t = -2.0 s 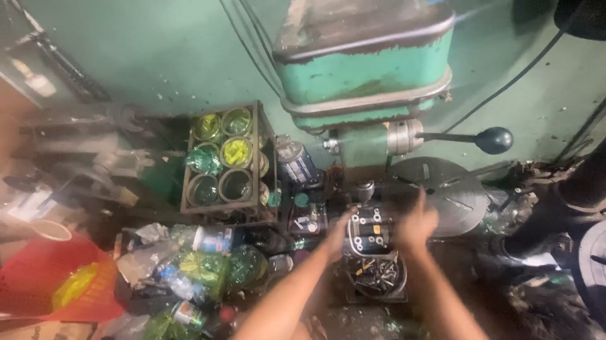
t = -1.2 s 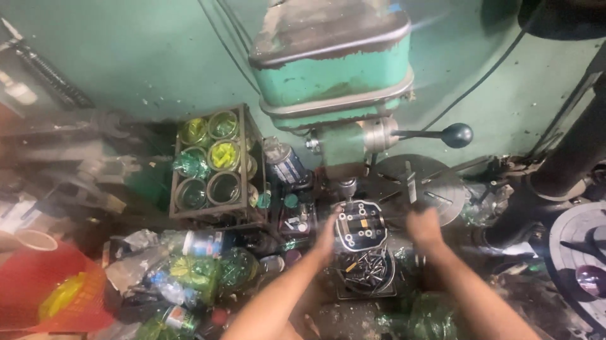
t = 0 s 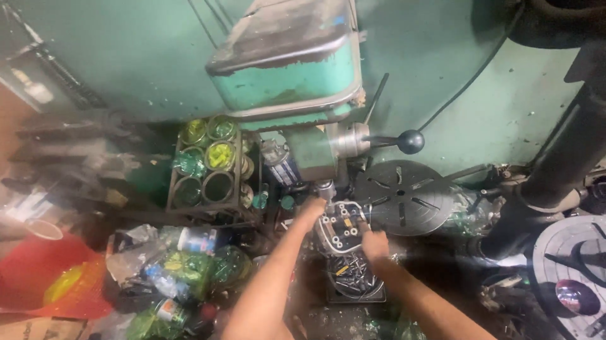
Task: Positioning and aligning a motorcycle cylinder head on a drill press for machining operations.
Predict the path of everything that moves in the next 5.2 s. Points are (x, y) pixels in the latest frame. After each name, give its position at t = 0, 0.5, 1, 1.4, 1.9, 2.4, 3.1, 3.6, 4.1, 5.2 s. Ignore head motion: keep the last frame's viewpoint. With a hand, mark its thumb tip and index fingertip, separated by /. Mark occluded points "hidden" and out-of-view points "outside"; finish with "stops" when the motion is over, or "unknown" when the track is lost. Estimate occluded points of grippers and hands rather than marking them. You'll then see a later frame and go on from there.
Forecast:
motorcycle cylinder head: (343, 227) (343, 229) (343, 228) (346, 228) (347, 224) (344, 229) (334, 231) (328, 230) (329, 215) (346, 222)
steel wrench: (363, 225) (364, 226) (361, 225) (365, 227) (366, 226) (362, 231) (405, 203) (412, 209) (419, 215) (419, 215)
small shiny purple cup: (577, 297) (577, 297) (577, 297) (577, 297) (577, 297) (577, 297) (577, 297) (536, 264) (493, 230) (313, 234)
left hand: (329, 201)/(327, 212) (328, 206)/(323, 218) (331, 209)/(328, 219) (327, 203)/(325, 213) (260, 133)/(261, 132) (267, 127)/(251, 114) (320, 201)/(318, 209) (315, 203)/(312, 206) (305, 215)/(292, 203) (297, 216)/(294, 207)
right hand: (359, 223)/(365, 239) (354, 226)/(370, 237) (353, 233)/(353, 239) (349, 223)/(370, 232) (367, 235)/(365, 232) (357, 236)/(352, 250) (401, 223)/(403, 226) (527, 240)/(516, 229) (453, 242)/(475, 235) (301, 251)/(302, 225)

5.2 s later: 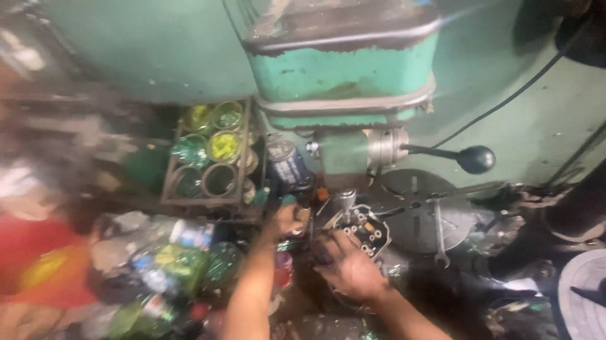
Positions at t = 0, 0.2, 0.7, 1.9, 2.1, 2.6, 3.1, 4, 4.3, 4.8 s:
small shiny purple cup: (327, 248) (323, 250) (306, 235) (302, 220) (303, 219) (301, 226) (360, 274) (539, 334) outside outside
small amber oil bottle: (301, 218) (278, 215) (243, 208) (262, 220) (263, 220) (252, 217) hidden hidden hidden hidden
left hand: (302, 224)/(298, 213) (282, 224)/(281, 208) (246, 217)/(222, 190) (265, 232)/(246, 195) (265, 229)/(245, 195) (253, 227)/(222, 190) (337, 282)/(338, 260) outside/(529, 323) (352, 226)/(349, 213) (319, 233)/(324, 240)
right hand: (315, 269)/(318, 240) (317, 268)/(323, 235) (296, 259)/(307, 218) (292, 236)/(307, 204) (292, 239)/(307, 204) (291, 241)/(309, 209) (347, 294)/(363, 249) (506, 337)/(544, 319) outside (425, 260)/(436, 256)

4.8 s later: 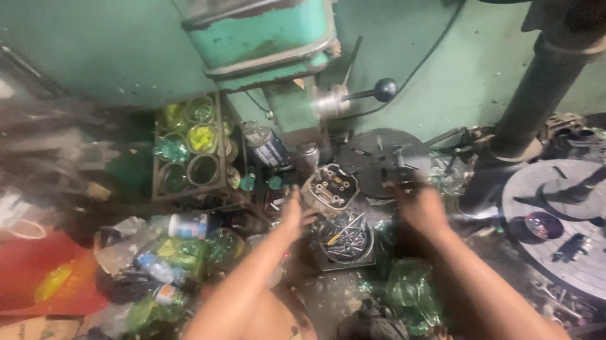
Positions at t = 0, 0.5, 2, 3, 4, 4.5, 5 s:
left hand: (296, 185)/(303, 193) (306, 169)/(311, 186) (273, 131)/(271, 135) (283, 154)/(280, 158) (321, 166)/(318, 180) (319, 165)/(319, 180) (317, 164)/(315, 178)
right hand: (384, 187)/(394, 184) (336, 177)/(351, 188) (330, 172)/(345, 194) (331, 173)/(342, 190) (331, 171)/(345, 183) (320, 168)/(338, 185) (338, 167)/(352, 191)

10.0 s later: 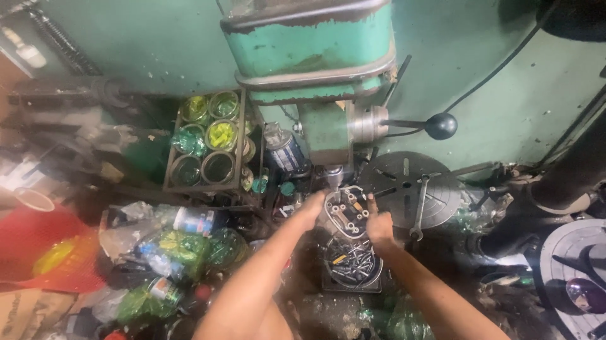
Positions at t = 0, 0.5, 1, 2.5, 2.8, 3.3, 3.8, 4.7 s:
steel wrench: (421, 207) (421, 207) (421, 207) (421, 207) (421, 207) (421, 207) (421, 207) (408, 195)
right hand: (366, 193)/(371, 221) (367, 201)/(369, 221) (371, 201)/(373, 219) (368, 197)/(377, 218) (371, 197)/(376, 218) (369, 196)/(377, 218) (370, 193)/(378, 218) (398, 209)/(400, 208)

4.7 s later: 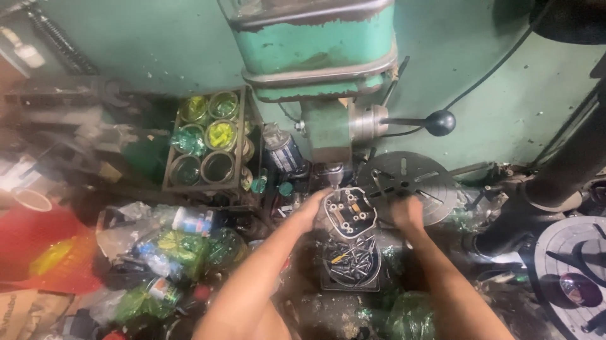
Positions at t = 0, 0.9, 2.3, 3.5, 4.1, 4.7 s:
right hand: (396, 208)/(398, 207) (367, 216)/(365, 222) (359, 194)/(364, 227) (364, 196)/(375, 221) (357, 196)/(368, 225) (357, 196)/(366, 227)

